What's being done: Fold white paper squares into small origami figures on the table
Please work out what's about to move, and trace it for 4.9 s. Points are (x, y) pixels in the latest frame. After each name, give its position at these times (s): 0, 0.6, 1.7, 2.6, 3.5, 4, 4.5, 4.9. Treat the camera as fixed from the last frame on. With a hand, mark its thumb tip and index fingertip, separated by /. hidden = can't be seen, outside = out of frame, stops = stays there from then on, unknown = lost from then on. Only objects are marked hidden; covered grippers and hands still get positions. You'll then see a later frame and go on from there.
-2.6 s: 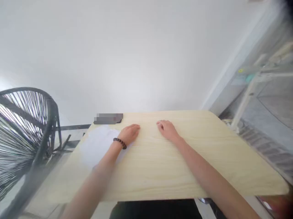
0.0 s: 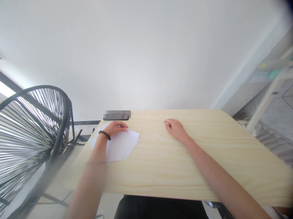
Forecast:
white paper sheet: (120, 145) (119, 143) (149, 142) (155, 128) (155, 132) stops
left hand: (128, 130)/(127, 129) (129, 122)/(129, 124) (144, 122)/(143, 118) (153, 129)/(153, 126) (151, 127)/(151, 125) (152, 128)/(152, 128) stops

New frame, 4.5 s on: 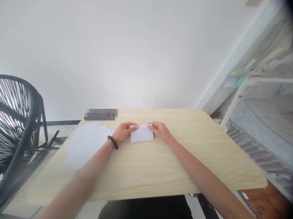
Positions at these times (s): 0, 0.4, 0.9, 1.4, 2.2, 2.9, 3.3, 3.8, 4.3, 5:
white paper sheet: (142, 133) (142, 134) (142, 135) (141, 139) (141, 136) (149, 135) (145, 139) (144, 139) (143, 141) (147, 141)
left hand: (138, 127)/(139, 127) (138, 128)/(140, 127) (139, 128)/(140, 129) (140, 130)/(140, 131) (139, 128)/(140, 130) (138, 130)/(137, 131) (143, 130)/(144, 131) (143, 131)/(144, 133) (143, 132)/(144, 135) (141, 133)/(144, 134)
right hand: (149, 127)/(147, 126) (149, 127)/(147, 126) (148, 129)/(146, 128) (143, 130)/(142, 131) (148, 129)/(147, 130) (153, 128)/(152, 131) (148, 130)/(146, 133) (151, 129)/(149, 133) (153, 132)/(153, 138) (152, 131)/(152, 135)

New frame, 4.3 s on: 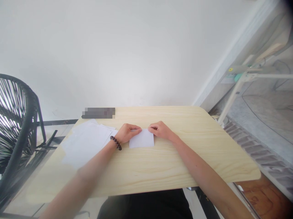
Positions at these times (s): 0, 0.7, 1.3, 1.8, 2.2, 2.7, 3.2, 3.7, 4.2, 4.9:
white paper sheet: (141, 139) (145, 138) (146, 138) (148, 138) (149, 137) (146, 136) (146, 133) stops
left hand: (141, 130)/(143, 132) (140, 130)/(143, 132) (140, 130)/(144, 131) (141, 130)/(142, 133) (141, 129)/(143, 131) (141, 129)/(142, 132) (140, 132)/(144, 130) (140, 131)/(144, 129) (139, 131)/(144, 126) (139, 131)/(145, 127)
right hand: (151, 130)/(152, 135) (151, 129)/(151, 133) (152, 128)/(151, 132) (152, 129)/(150, 131) (152, 128)/(151, 130) (156, 127)/(155, 131) (151, 127)/(150, 126) (154, 133)/(147, 130) stops

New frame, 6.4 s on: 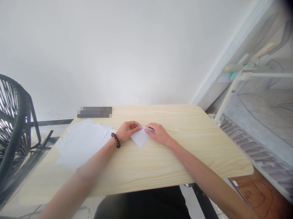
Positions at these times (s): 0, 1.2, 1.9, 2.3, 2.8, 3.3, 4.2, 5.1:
white paper sheet: (141, 137) (141, 140) (142, 143) (142, 142) (142, 142) (144, 145) stops
left hand: (142, 128)/(141, 128) (142, 129)/(142, 132) (144, 133)/(144, 135) (142, 132)/(142, 135) (143, 131)/(142, 135) (142, 135)/(141, 138) (144, 134)/(144, 137) (142, 135)/(143, 139)
right hand: (147, 130)/(146, 131) (150, 133)/(151, 137) (147, 134)/(146, 137) (151, 133)/(151, 137) (151, 133)/(153, 137) (149, 136)/(149, 139) (152, 133)/(153, 138) (153, 135)/(152, 138)

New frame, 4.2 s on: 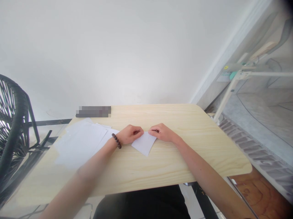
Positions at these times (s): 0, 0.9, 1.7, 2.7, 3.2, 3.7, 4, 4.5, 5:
white paper sheet: (144, 143) (145, 144) (146, 140) (145, 123) (145, 124) stops
left hand: (144, 133)/(143, 137) (142, 135)/(142, 138) (141, 133)/(144, 134) (141, 135)/(144, 128) (143, 137)/(146, 131) (143, 137)/(148, 131) stops
right hand: (151, 132)/(153, 137) (152, 134)/(151, 137) (153, 130)/(151, 128) (151, 128)/(149, 130) (151, 125)/(153, 127) (150, 126)/(153, 128) (150, 126)/(153, 128) (150, 127)/(153, 128) (155, 129)/(153, 124)

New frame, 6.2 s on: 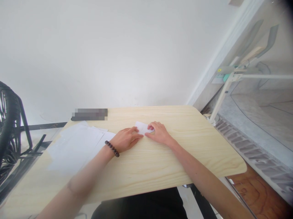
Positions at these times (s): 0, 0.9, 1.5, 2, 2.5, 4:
left hand: (139, 139)/(143, 137) (138, 140)/(142, 138) (139, 139)/(142, 139) (138, 140)/(143, 138) (138, 140)/(143, 139) (137, 135)/(138, 127)
right hand: (147, 134)/(149, 130) (146, 134)/(150, 131) (153, 132)/(152, 127) (148, 133)/(151, 129) (146, 135)/(150, 129) (146, 134)/(144, 127)

